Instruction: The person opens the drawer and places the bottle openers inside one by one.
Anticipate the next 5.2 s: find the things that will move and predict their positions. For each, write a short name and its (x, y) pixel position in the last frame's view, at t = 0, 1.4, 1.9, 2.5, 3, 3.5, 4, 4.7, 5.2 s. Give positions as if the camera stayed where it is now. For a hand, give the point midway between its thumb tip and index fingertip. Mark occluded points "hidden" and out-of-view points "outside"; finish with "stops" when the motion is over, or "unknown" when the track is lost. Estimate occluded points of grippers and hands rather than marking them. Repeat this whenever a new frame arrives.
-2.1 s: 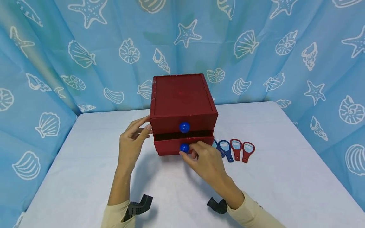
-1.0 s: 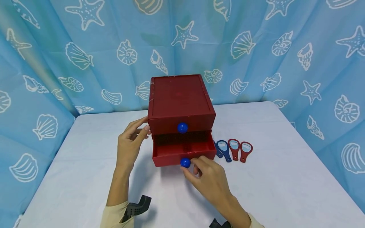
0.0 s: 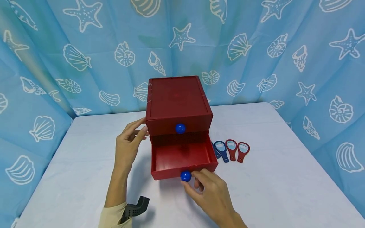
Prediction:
red bottle opener: (242, 151) (244, 151) (244, 149) (250, 146) (250, 144) (245, 143) (235, 146) (215, 149) (207, 150)
right hand: (189, 179) (243, 159) (247, 160) (259, 155) (260, 154) (257, 153) (249, 155) (230, 156) (222, 158)

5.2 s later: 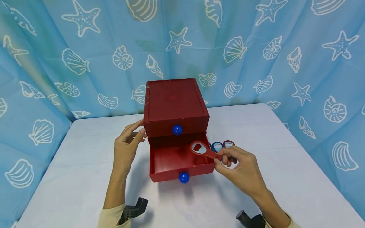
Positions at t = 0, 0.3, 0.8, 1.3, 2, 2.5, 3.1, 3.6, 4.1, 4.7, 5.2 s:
red bottle opener: (204, 151) (197, 150) (195, 158) stops
right hand: (218, 158) (211, 157) (226, 153) (231, 153) (233, 155) (233, 157) (234, 159) (240, 160) (243, 157) (244, 156) (241, 158)

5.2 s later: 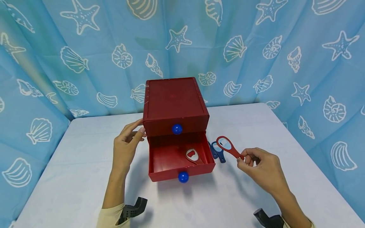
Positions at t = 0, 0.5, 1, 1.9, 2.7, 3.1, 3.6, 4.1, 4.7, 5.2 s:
red bottle opener: (228, 147) (224, 148) (216, 150) (202, 151) (188, 162) stops
right hand: (240, 158) (236, 158) (228, 160) (217, 160) (213, 155) (224, 154) (225, 156) (224, 159) (229, 158) (233, 156)

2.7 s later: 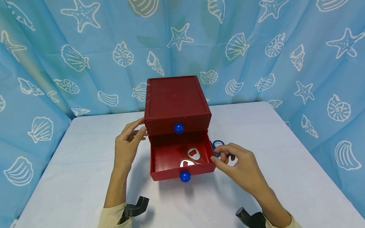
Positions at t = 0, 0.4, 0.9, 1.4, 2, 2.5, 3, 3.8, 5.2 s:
blue bottle opener: (219, 146) (219, 146) (221, 149) (221, 149) (223, 149) (226, 150) (225, 152) (231, 147) (225, 151)
right hand: (215, 154) (226, 153) (227, 155) (226, 158) (231, 157) (235, 155) (234, 160) (240, 157) (227, 160)

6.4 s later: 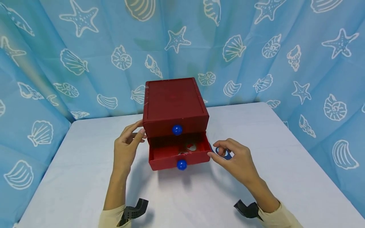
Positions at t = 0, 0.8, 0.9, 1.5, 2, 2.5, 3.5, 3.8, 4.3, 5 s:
red middle drawer with blue knob: (180, 155) (177, 144) (177, 143) stops
red bottom drawer with blue knob: hidden (178, 153) (178, 153) (178, 153) (177, 152) (177, 153) (178, 163) (178, 165) stops
right hand: (213, 150) (207, 136) (207, 134) (202, 146) (183, 158) (182, 159) (185, 178) (184, 182) (196, 182) (234, 159)

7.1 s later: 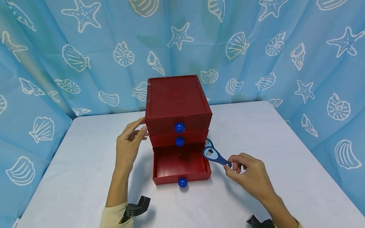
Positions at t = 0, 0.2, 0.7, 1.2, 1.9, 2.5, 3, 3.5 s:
blue bottle opener: (216, 157) (209, 157) (196, 157) (190, 168) stops
blue bottle opener: (209, 144) (209, 144) (209, 144) (209, 144) (209, 144) (210, 146) (213, 147) (217, 147)
right hand: (228, 164) (222, 165) (208, 164) (214, 158) (221, 154) (219, 155) (223, 156) (228, 156)

